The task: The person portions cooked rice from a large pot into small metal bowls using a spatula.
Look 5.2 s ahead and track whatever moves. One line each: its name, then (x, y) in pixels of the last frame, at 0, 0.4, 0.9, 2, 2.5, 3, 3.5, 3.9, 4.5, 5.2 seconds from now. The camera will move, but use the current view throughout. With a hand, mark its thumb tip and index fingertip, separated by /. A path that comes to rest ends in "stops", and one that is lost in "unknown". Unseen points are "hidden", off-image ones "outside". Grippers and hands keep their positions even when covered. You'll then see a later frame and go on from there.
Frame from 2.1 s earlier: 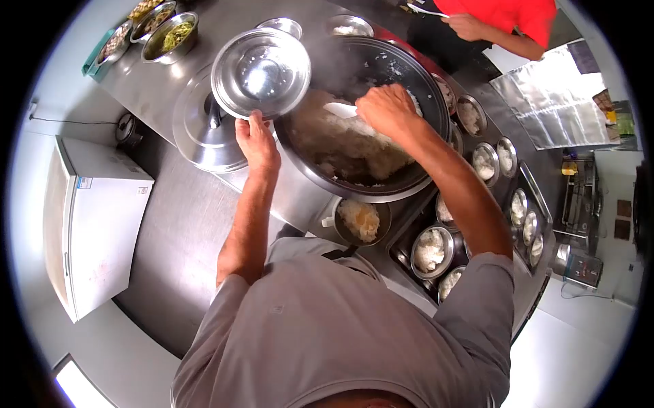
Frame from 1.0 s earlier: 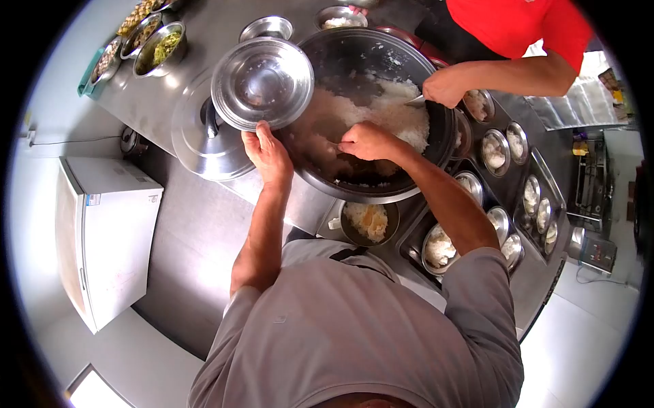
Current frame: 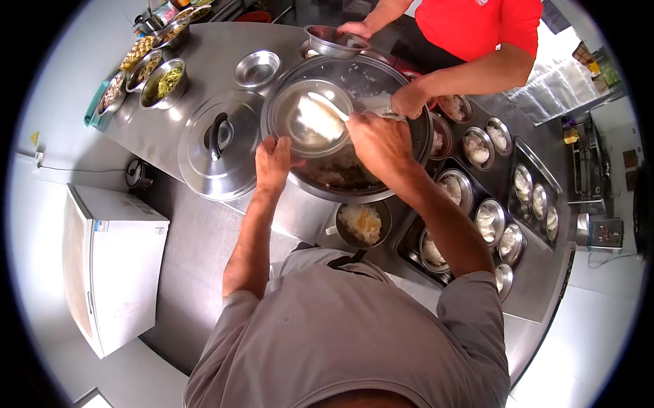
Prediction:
white plastic rice spatula: (329, 110) (378, 140) (381, 137) (342, 154) (329, 147) (367, 127) (345, 112) (351, 128) (364, 131) (473, 164)
small steel bowl: (313, 118) (290, 119) (294, 117) (290, 117) (290, 117) (273, 113) (340, 120) (343, 128) (354, 130) (386, 141)
left hand: (285, 136)/(287, 150) (270, 141)/(276, 149) (278, 138)/(281, 147) (276, 142)/(281, 148) (274, 141)/(280, 144) (255, 137)/(261, 142) (319, 134)/(319, 143) (319, 142)/(318, 151) (329, 142)/(331, 149) (364, 158)/(366, 158)
right hand: (361, 128)/(360, 127) (399, 143)/(403, 147) (397, 138)/(397, 139) (347, 163)/(351, 161) (338, 148)/(344, 151) (379, 133)/(383, 140) (372, 142)/(376, 133) (374, 166)/(375, 150) (396, 165)/(390, 147) (449, 181)/(445, 186)

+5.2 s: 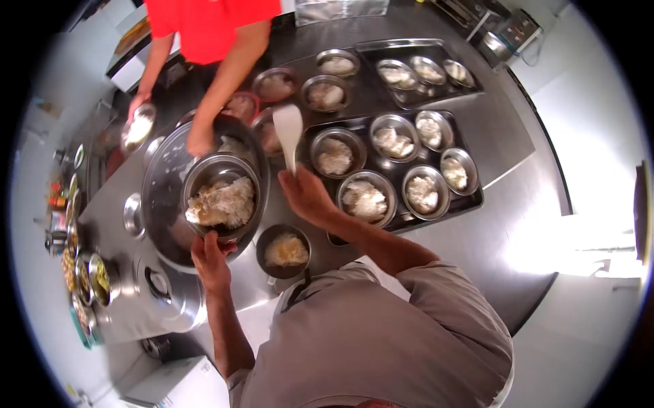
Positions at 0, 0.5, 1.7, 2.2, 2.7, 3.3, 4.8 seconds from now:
white plastic rice spatula: (289, 138) (376, 131) (425, 48) (409, 52) (418, 46) (384, 121) (300, 173)
small steel bowl: (221, 197) (330, 149) (400, 49) (383, 56) stops
small steel bowl: (134, 215) (134, 215) (134, 215) (134, 215) (134, 215) (134, 215) (108, 222)
left hand: (212, 231)/(217, 227) (309, 174)/(309, 175) (274, 189)/(278, 193) (271, 188)/(276, 190) (251, 215)/(255, 214) (155, 273)/(159, 273) (111, 244)/(116, 243)
right hand: (281, 177)/(288, 180) (368, 160)/(363, 166) (404, 57)/(406, 63) (397, 62)/(396, 66) (413, 66)/(410, 63) (393, 145)/(387, 150) (317, 205)/(318, 197)

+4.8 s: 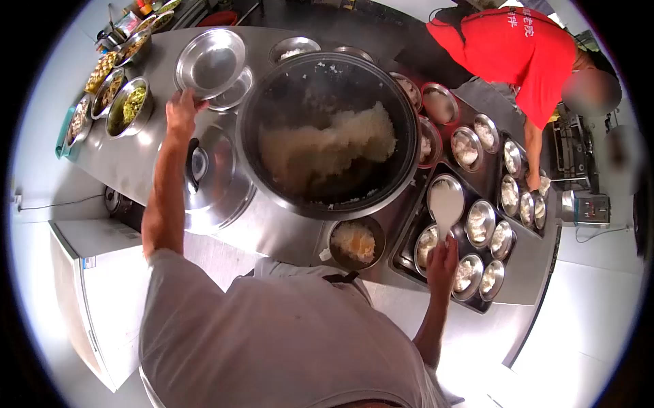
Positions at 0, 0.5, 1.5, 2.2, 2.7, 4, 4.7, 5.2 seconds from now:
white plastic rice spatula: (445, 209) (308, 166) hidden (306, 171) (345, 153) (333, 153) (337, 156) (322, 174)
small steel bowl: (211, 63) (234, 118) (230, 120) (235, 119) (265, 123) (272, 130) (267, 126) (266, 127)
left hand: (193, 88)/(198, 91) (228, 155)/(228, 148) (231, 155)/(233, 151) (230, 155)/(233, 152) (242, 153)/(241, 164) (250, 164)/(256, 169) (252, 164)/(258, 166) (254, 164)/(258, 161)
right hand: (438, 242)/(439, 235) (336, 169)/(341, 167) (303, 160)/(306, 161) (326, 172)/(327, 171) (366, 152)/(369, 159) (359, 160)/(360, 161) (351, 151)/(351, 150) (323, 178)/(327, 179)

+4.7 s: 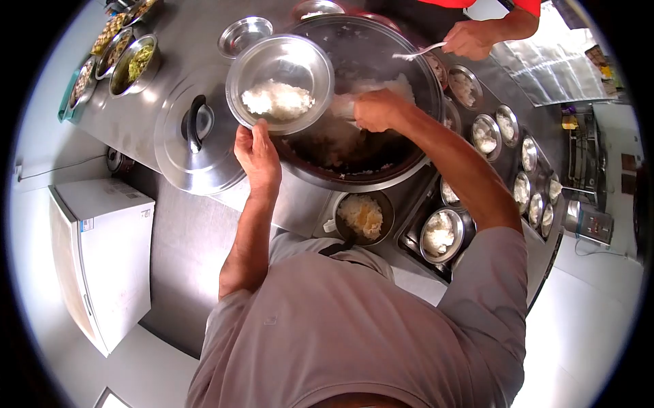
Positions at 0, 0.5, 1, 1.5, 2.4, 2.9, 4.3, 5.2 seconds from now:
white plastic rice spatula: (354, 123) (335, 141) (336, 139) (336, 137) (354, 98) (366, 133) (494, 234) (558, 205)
small steel bowl: (280, 84) (279, 84) (279, 83) (271, 77) (339, 92) (347, 117) (463, 212) (552, 183)
left hand: (260, 123)/(267, 125) (261, 123)/(266, 121) (262, 122)/(267, 120) (250, 114)/(253, 121) (302, 115)/(304, 121) (312, 129)/(312, 137) (441, 212)/(440, 209) (425, 206)/(420, 211)
right hand: (369, 120)/(369, 119) (336, 145)/(339, 146) (328, 142)/(334, 144) (353, 138)/(356, 141) (375, 151)/(378, 122) (390, 180)/(392, 160) (476, 252)/(466, 253) (553, 196)/(547, 193)

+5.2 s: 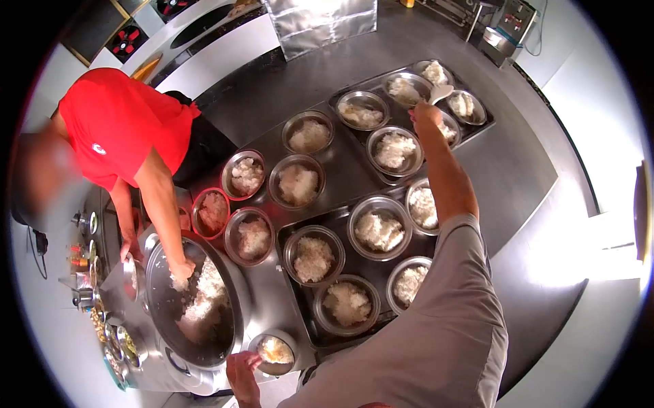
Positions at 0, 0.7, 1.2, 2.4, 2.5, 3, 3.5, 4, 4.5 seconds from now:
white plastic rice spatula: (438, 95) (433, 100) (502, 235) (280, 379) (283, 377) (303, 360) (322, 343) (335, 339) (343, 334)
left hand: (236, 356)/(244, 356) (253, 358)/(259, 356) (286, 381)/(288, 377) (277, 406)/(280, 403) (280, 406)/(283, 403) (307, 395)/(308, 391) (360, 401)/(357, 393) (391, 401)/(384, 396) (395, 397)/(389, 395)
right hand: (421, 99)/(415, 106) (423, 115)/(417, 119) (486, 262)/(471, 260) (294, 399)/(295, 397) (297, 398)/(298, 395) (319, 383)/(319, 380) (337, 367)/(335, 365) (351, 360)/(348, 361) (359, 357)/(355, 357)

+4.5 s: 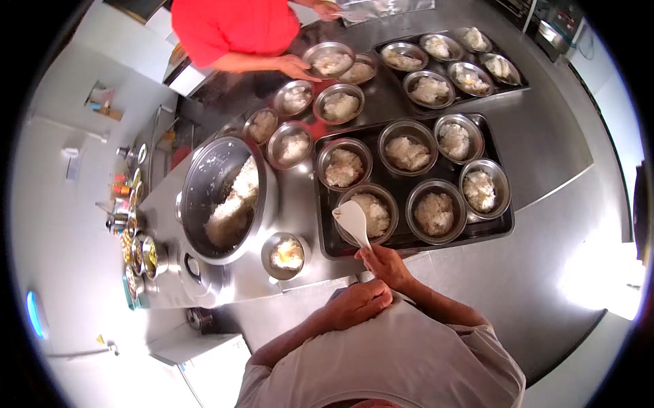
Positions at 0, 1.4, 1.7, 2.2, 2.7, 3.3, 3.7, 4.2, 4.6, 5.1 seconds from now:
white plastic rice spatula: (354, 224) (296, 241) (295, 241) (227, 205) (237, 217) (263, 230) (265, 232) (265, 230) (261, 222) (196, 233)
small steel bowl: (180, 207) (180, 207) (179, 208) (167, 236) (172, 234) (188, 207) (190, 203) (185, 205) (166, 213) (175, 237)
left hand: (389, 299)/(384, 302) (180, 222)/(183, 224) (179, 220)/(181, 220) (170, 253)/(172, 253) (175, 246)/(176, 248) (184, 220)/(184, 220) (186, 216)/(185, 216) (180, 214)/(179, 216) (165, 232)/(167, 232) (184, 257)/(188, 254)
right hand: (363, 252)/(360, 258) (295, 264)/(295, 270) (293, 264)/(294, 269) (238, 227)/(240, 224) (247, 237)/(250, 235) (268, 259)/(272, 258) (269, 263)/(275, 264) (269, 259)/(274, 259) (269, 247)/(273, 244) (205, 229)/(208, 226)

